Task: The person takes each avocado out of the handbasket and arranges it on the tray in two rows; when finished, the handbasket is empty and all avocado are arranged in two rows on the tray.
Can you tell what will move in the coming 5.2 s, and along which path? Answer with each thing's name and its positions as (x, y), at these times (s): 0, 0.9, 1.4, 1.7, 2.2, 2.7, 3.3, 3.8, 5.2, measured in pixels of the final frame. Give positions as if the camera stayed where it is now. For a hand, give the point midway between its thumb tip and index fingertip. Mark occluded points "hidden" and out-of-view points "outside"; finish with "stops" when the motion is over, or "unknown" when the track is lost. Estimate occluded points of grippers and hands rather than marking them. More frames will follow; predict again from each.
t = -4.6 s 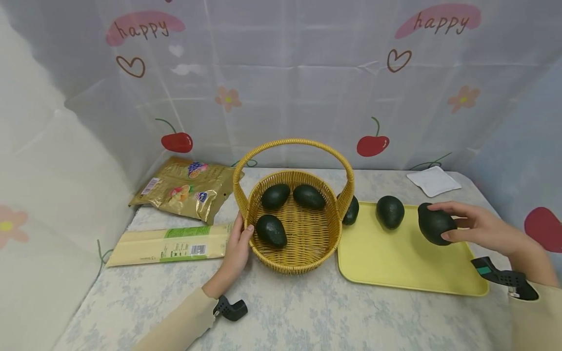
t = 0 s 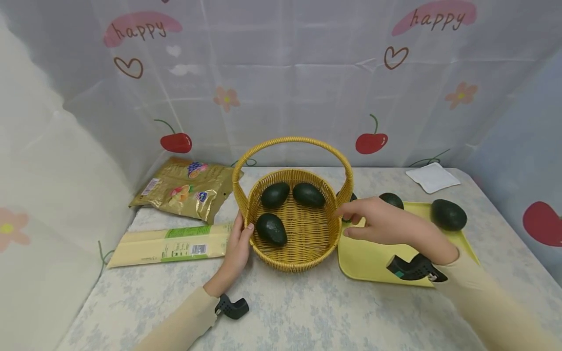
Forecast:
dark green avocado: (308, 195) (305, 196) (307, 197) (308, 199) (308, 221) (306, 230) (307, 230) (322, 224) (366, 233)
right hand: (341, 226) (296, 203) (300, 202) (301, 207) (304, 225) (299, 232) (301, 232) (321, 227) (366, 231)

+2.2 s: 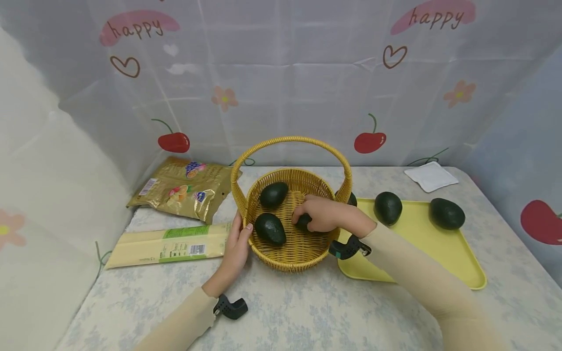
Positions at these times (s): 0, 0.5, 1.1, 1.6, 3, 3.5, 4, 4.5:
dark green avocado: (306, 220) (304, 230) (306, 230) (321, 224) (366, 233) (360, 241) (355, 248) (352, 250)
right hand: (303, 225) (298, 232) (300, 231) (320, 226) (365, 230) (358, 238) (351, 243) (348, 241)

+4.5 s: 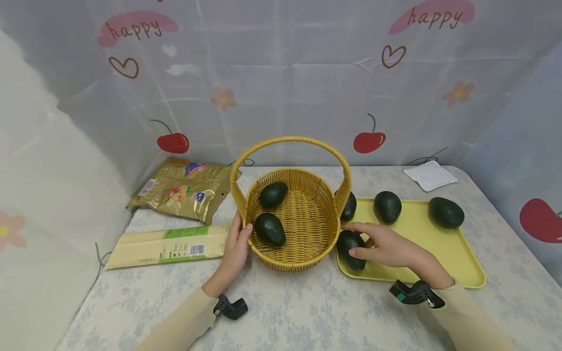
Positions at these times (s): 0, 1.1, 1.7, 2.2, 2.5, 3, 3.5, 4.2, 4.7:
right hand: (347, 241) (355, 235) (326, 221) (286, 197) (278, 191) (272, 190) (267, 190) (265, 200) (263, 202)

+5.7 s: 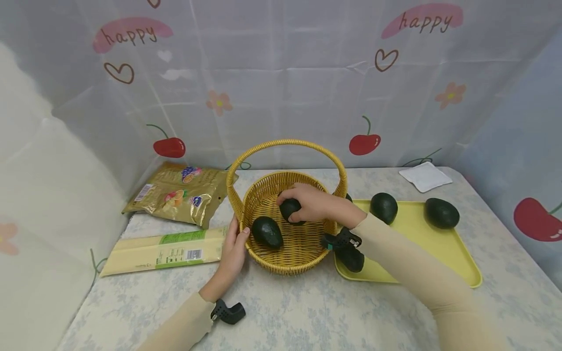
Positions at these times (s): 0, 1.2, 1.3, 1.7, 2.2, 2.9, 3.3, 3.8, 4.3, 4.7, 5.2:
dark green avocado: (292, 211) (337, 226) (344, 226) (374, 230) (398, 241) (398, 251) stops
right hand: (285, 213) (332, 228) (339, 229) (371, 230) (394, 238) (392, 247) (390, 245) (391, 243) stops

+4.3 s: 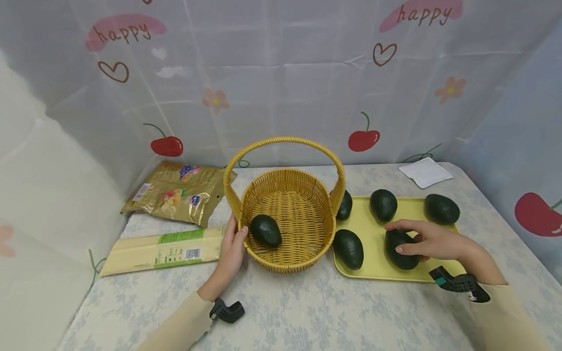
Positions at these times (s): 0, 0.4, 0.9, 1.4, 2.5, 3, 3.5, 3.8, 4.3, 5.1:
right hand: (392, 240) (392, 242) (394, 239) (396, 236) (381, 223) (325, 227) (283, 228) (269, 230) (261, 234) (257, 235)

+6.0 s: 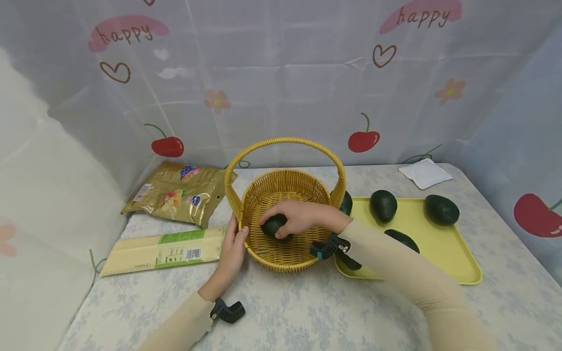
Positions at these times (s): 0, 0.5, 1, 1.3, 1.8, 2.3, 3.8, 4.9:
dark green avocado: (276, 226) (308, 223) (353, 228) (380, 229) (424, 231) (447, 246) (462, 250) (461, 249)
right hand: (270, 230) (303, 228) (348, 233) (376, 230) (423, 230) (444, 243) (457, 250) (456, 248)

